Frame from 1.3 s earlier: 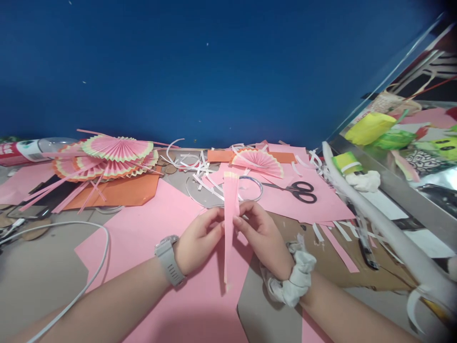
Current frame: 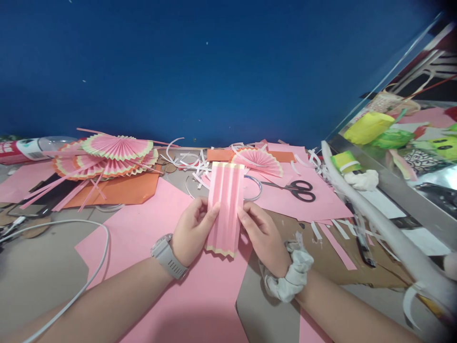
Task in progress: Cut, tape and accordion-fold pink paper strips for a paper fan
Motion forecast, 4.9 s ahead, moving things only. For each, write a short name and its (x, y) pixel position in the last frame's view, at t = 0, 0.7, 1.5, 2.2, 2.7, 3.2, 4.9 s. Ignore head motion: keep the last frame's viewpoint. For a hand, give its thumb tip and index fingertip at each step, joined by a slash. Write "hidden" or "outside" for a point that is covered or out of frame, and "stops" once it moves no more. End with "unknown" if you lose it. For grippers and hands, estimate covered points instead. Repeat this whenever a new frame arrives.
pleated pink paper with yellow edges: (225, 208) (228, 207) (233, 221) (233, 214) (216, 198) (192, 251) (195, 201)
left hand: (219, 203)/(218, 211) (222, 210)/(219, 213) (215, 216)/(223, 209) (215, 208)/(212, 199) unknown
right hand: (239, 208)/(242, 223) (237, 213)/(239, 222) (247, 219)/(246, 216) (241, 219)/(242, 219) (218, 232)/(220, 240) (207, 248)/(204, 254) (274, 162)/(271, 194)

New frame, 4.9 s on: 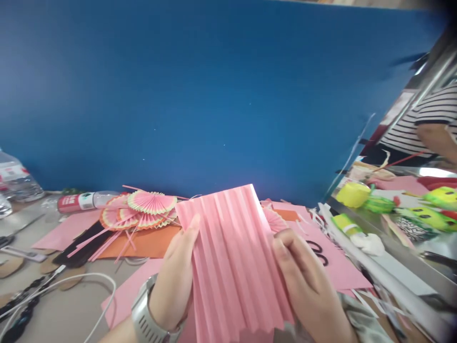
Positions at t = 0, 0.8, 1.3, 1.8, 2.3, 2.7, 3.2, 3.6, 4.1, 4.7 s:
pleated pink paper with yellow edges: (234, 262) (251, 272) (261, 291) (258, 287) (255, 288) (255, 290) (253, 289) (262, 289) (266, 313) (260, 292)
left hand: (195, 232)/(206, 214) (232, 263)/(240, 260) (245, 288)/(267, 268) (240, 282)/(258, 264) (238, 277)/(259, 269) (239, 280)/(256, 270) (238, 284)/(244, 269) (236, 289)/(251, 270) (262, 310)/(264, 259) (251, 298)/(262, 252)
right hand: (280, 239)/(282, 261) (277, 331)/(264, 241) (279, 290)/(269, 277) (269, 287)/(263, 273) (271, 286)/(264, 276) (270, 285)/(262, 273) (274, 285)/(259, 274) (273, 282)/(262, 271) (264, 293)/(247, 291) (270, 294)/(258, 284)

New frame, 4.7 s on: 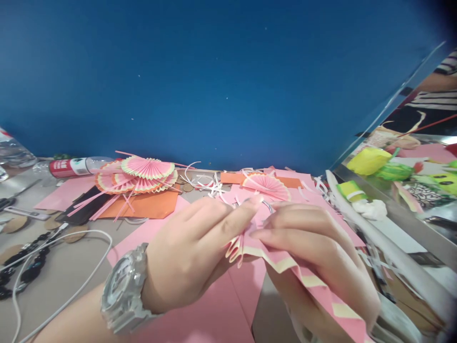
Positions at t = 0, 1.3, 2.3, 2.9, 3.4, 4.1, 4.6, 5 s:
pleated pink paper with yellow edges: (258, 246) (261, 257) (258, 273) (256, 278) (259, 267) (258, 254) (264, 265) (268, 266)
left hand: (248, 251)/(266, 205) (257, 264)/(249, 223) (226, 258)/(276, 224) (231, 259)/(273, 228) (235, 251)/(259, 216) (235, 241)/(253, 214) (259, 259)/(277, 267) (253, 262)/(274, 270)
right hand: (270, 248)/(257, 238) (260, 259)/(260, 249) (243, 276)/(240, 263) (241, 270)/(238, 261) (243, 259)/(239, 251) (244, 252)/(230, 241) (251, 263)/(241, 257) (249, 262)/(243, 266)

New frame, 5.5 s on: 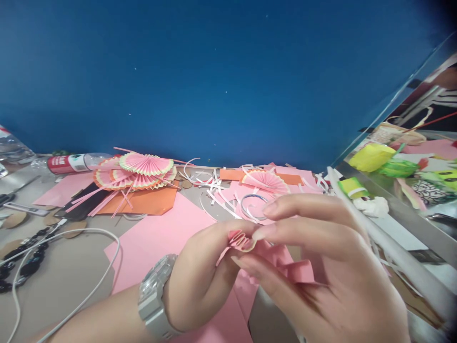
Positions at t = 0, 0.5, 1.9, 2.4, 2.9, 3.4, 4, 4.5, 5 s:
pleated pink paper with yellow edges: (263, 252) (263, 252) (268, 253) (264, 260) (269, 245) (279, 230) (284, 218) (283, 225) (266, 244)
left hand: (242, 249)/(270, 242) (244, 240)/(265, 236) (272, 258)/(250, 256) (265, 238)/(247, 253) (258, 236)/(242, 257) (260, 247)/(249, 260) (251, 238)/(253, 230) (241, 225)/(243, 245) (246, 226)/(245, 239)
right hand: (251, 245)/(260, 235) (253, 239)/(253, 240) (273, 193)/(276, 198) (265, 191)/(270, 197) (275, 182)/(281, 190) (287, 175)/(293, 183) (302, 164)/(307, 171) (305, 163)/(309, 171) (274, 184)/(279, 191)

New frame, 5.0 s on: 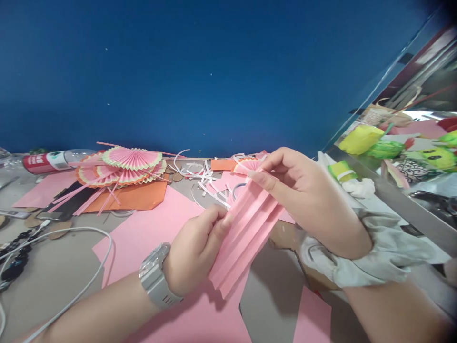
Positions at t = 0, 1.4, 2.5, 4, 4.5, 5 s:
pleated pink paper with yellow edges: (247, 232) (250, 237) (206, 203) (204, 234) (222, 242) (220, 244)
left hand: (229, 215)/(229, 228) (243, 232)/(238, 246) (213, 209)/(223, 208) unknown
right hand: (254, 171)/(260, 178) (252, 176)/(244, 173) (228, 214)/(224, 212) (232, 241)/(252, 243) (233, 240)/(241, 245) (229, 241)/(243, 243)

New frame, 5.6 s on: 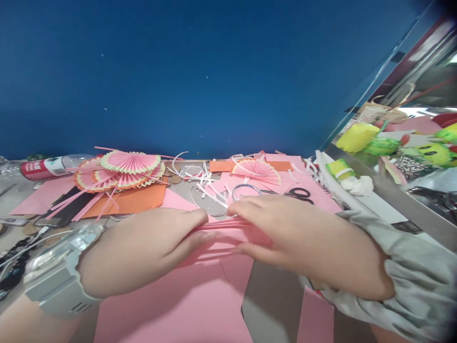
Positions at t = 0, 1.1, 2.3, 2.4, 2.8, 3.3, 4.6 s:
pleated pink paper with yellow edges: (223, 238) (229, 212) (223, 235) (228, 239) (223, 241) (223, 241) (268, 200)
left hand: (210, 234)/(188, 244) (213, 209)/(204, 218) (225, 222)/(219, 234) (229, 229)/(211, 246) (223, 221)/(211, 237) (225, 215)/(217, 228) (227, 219)/(225, 220)
right hand: (237, 242)/(241, 226) (253, 169)/(270, 192) (231, 207)/(233, 157) (233, 227)/(223, 172) (235, 212)/(232, 211) (237, 201)/(243, 213) (309, 149)/(301, 156)

